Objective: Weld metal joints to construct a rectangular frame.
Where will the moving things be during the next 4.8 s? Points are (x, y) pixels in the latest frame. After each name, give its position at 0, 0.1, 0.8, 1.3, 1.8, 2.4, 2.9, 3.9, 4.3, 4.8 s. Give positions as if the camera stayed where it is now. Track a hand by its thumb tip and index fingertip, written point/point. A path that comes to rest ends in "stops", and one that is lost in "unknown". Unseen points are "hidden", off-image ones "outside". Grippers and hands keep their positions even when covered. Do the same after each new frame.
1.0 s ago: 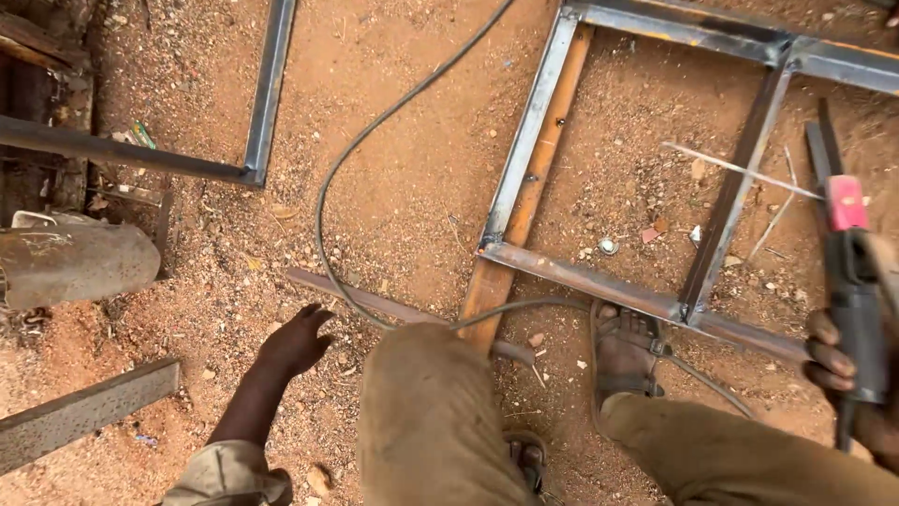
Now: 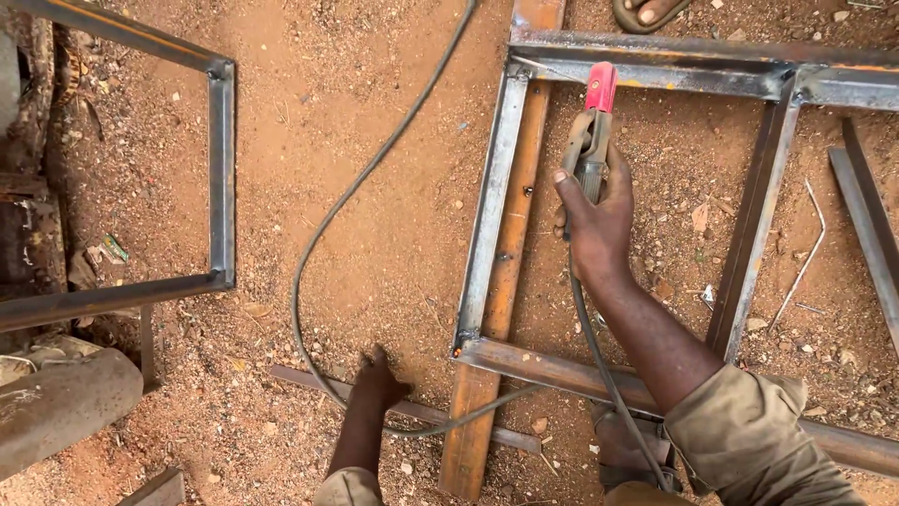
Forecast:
red-tipped welding electrode holder with rod: (591, 149) (584, 149) (561, 157) (562, 156) (568, 142) (568, 129) (584, 132) (600, 140) stops
left hand: (413, 385)/(373, 338) (413, 382)/(372, 336) (419, 379)/(371, 335) (424, 379)/(369, 335) (426, 378)/(368, 335) (423, 379)/(365, 336) (425, 377)/(368, 332) (583, 158)/(571, 151) (577, 166)/(572, 160) (576, 166)/(572, 162)
right hand: (558, 179)/(603, 141) (547, 184)/(600, 140) (526, 188)/(578, 146) (545, 175)/(568, 148) (555, 160)/(568, 139) (546, 170)/(589, 116) (568, 161)/(587, 128) (583, 162)/(597, 129) (580, 171)/(603, 133) (577, 170)/(605, 133)

